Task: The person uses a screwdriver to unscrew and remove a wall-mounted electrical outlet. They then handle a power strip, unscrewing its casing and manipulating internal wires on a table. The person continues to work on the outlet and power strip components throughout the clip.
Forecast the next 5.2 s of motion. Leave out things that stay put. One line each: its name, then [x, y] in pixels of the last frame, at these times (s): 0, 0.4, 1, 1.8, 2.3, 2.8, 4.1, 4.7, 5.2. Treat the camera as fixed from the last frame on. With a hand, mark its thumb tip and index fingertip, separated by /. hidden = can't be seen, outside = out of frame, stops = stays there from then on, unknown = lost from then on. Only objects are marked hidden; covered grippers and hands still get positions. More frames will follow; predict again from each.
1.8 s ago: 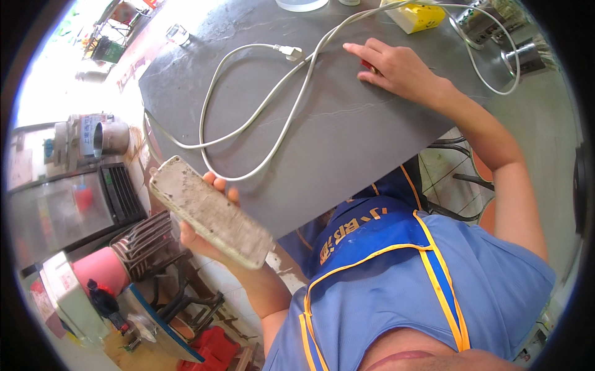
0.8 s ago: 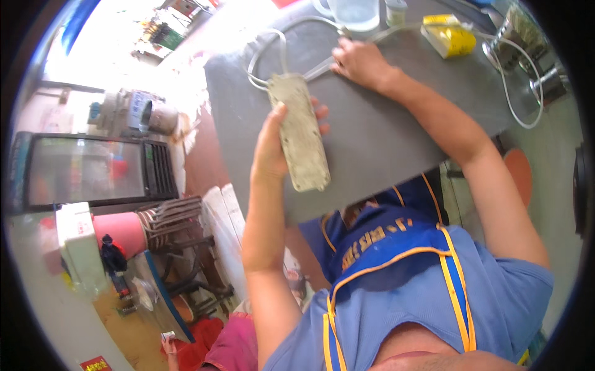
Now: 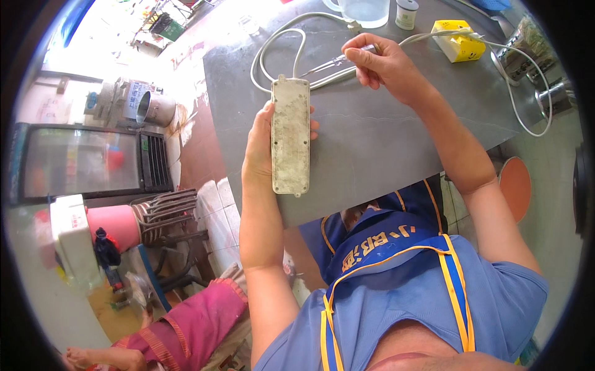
dirty white power strip: [291, 136] [287, 137] [289, 137] [284, 141] [285, 138] [286, 141] stops
clear-handled screwdriver: [338, 60] [344, 60] [330, 79] [321, 84] [328, 76] [328, 77] [327, 77] [323, 79] [321, 76]
left hand: [270, 104]/[300, 98] [263, 101]/[299, 101] [266, 103]/[296, 105] [276, 104]/[289, 101] [273, 101]/[293, 103] [277, 105]/[291, 102] [265, 106]/[293, 109] stops
right hand: [348, 48]/[345, 56] [357, 53]/[348, 52] [337, 74]/[349, 74] [335, 81]/[343, 78] [338, 60]/[341, 69] [337, 67]/[344, 71] [334, 75]/[338, 75] [332, 73]/[335, 69] [327, 68]/[326, 61]

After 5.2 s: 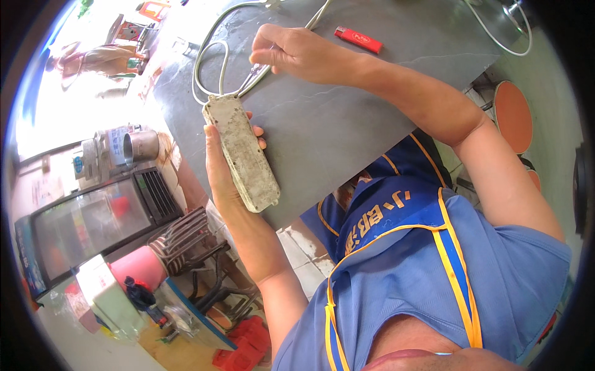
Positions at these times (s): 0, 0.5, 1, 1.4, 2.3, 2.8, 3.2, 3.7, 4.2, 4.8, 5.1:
left hand: [205, 125]/[243, 113] [203, 125]/[243, 113] [200, 128]/[241, 114] [201, 127]/[241, 113] [199, 131]/[227, 117] [203, 130]/[232, 115] [205, 128]/[238, 114] [203, 128]/[235, 114] [203, 132]/[231, 113] [200, 134]/[228, 115] [199, 136]/[226, 115]
right hand: [256, 61]/[254, 54] [258, 67]/[246, 57] [255, 71]/[247, 61] [253, 65]/[251, 56] [239, 78]/[226, 65] [256, 66]/[246, 56] [256, 64]/[254, 57] [259, 65]/[256, 58] [254, 67]/[249, 60] [258, 69]/[251, 60] [255, 69]/[245, 55]

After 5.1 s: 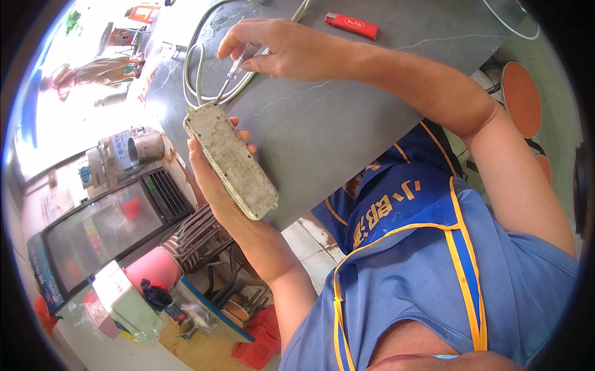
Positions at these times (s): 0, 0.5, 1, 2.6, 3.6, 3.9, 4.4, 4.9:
dirty white power strip: [232, 160] [233, 161] [238, 164] [246, 158] [262, 136] [268, 125] [268, 132] [268, 134]
clear-handled screwdriver: [238, 65] [243, 53] [232, 62] [232, 70] [270, 37] [284, 18] [275, 32] [281, 34]
left hand: [191, 142]/[217, 116] [200, 135]/[220, 118] [232, 117]/[211, 110] [212, 128]/[231, 113] [227, 111]/[227, 86] [232, 100]/[230, 78] [229, 107]/[228, 81] [232, 107]/[230, 81]
right hand: [237, 67]/[225, 54] [246, 46]/[233, 34] [229, 56]/[224, 36] [235, 61]/[253, 54] [285, 32]/[273, 31] [284, 5]/[291, 18] [279, 24]/[286, 29] [287, 31]/[289, 28]

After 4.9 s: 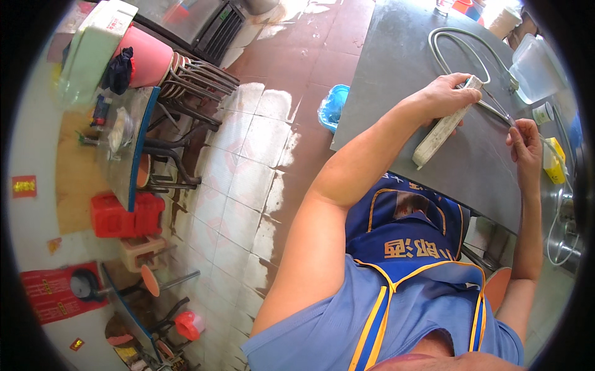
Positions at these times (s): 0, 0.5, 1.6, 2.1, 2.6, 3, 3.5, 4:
dirty white power strip: [445, 124] [449, 121] [446, 119] [427, 120] [429, 115] [423, 111] [426, 108] [427, 98]
clear-handled screwdriver: [509, 120] [514, 118] [510, 110] [477, 103] [484, 110] [479, 106] [486, 114] [495, 113]
left hand: [480, 99]/[473, 85] [479, 100]/[477, 94] [477, 96]/[472, 92] [462, 96]/[459, 84] [458, 91]/[455, 87] [455, 90]/[452, 81] [452, 108]/[452, 71] [457, 75]/[453, 77]
right hand: [514, 125]/[513, 124] [519, 124]/[514, 117] [520, 119]/[516, 108] [497, 113]/[495, 109] [493, 114]/[486, 113] [488, 114]/[482, 113] [493, 113]/[485, 110] [498, 114]/[491, 103]

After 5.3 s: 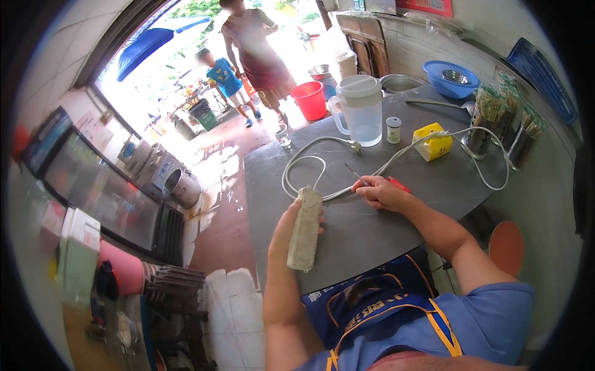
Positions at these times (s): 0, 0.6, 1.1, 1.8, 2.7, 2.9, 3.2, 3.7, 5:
dirty white power strip: [305, 229] [301, 232] [295, 233] [295, 234] [293, 236] [293, 235] [295, 235] [274, 231] [266, 222]
clear-handled screwdriver: [361, 179] [362, 180] [367, 178] [365, 184] [373, 188] [370, 186] [369, 185] [365, 185] [382, 257]
left hand: [298, 201]/[315, 202] [294, 201]/[311, 204] [289, 202]/[306, 206] stops
right hand: [357, 191]/[355, 191] [357, 190]/[354, 191] [363, 188]/[358, 185] [365, 190]/[361, 181] [368, 192]/[367, 189] [369, 191]/[366, 186] [370, 190]/[366, 184] [364, 190]/[361, 186] [384, 260]/[387, 249]

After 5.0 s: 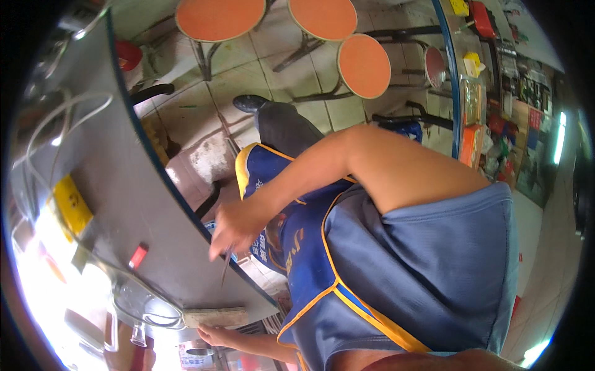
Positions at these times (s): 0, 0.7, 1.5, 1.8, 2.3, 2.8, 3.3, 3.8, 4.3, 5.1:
dirty white power strip: [216, 317] [202, 315] stops
clear-handled screwdriver: [228, 260] [285, 53] [270, 45] [294, 66] [335, 79] [353, 103] [368, 125] [368, 123] hidden hidden
round orange stool: [220, 11] [220, 11] [205, 39] [235, 61] [282, 87] [319, 117] [326, 126] [325, 126] [325, 132] [356, 83]
round orange stool: hidden hidden [251, 152] [249, 156] [250, 173] [242, 147] [252, 60] [232, 45] stops
left hand: [197, 324]/[196, 324] [241, 183]/[240, 187] [202, 186]/[211, 186] [212, 175]/[221, 178] [201, 188]/[211, 192] [174, 164]/[185, 169] [184, 64]/[189, 64] [193, 96]/[194, 97] [313, 223]/[309, 216] [263, 228]/[253, 208]
right hand: [228, 251]/[217, 255] [273, 51]/[273, 60] [260, 44]/[256, 48] [281, 68]/[279, 72] [326, 81]/[320, 84] [351, 115]/[346, 116] [359, 127]/[351, 128] [359, 126]/[358, 121] [335, 98]/[337, 86] [320, 107]/[322, 101]

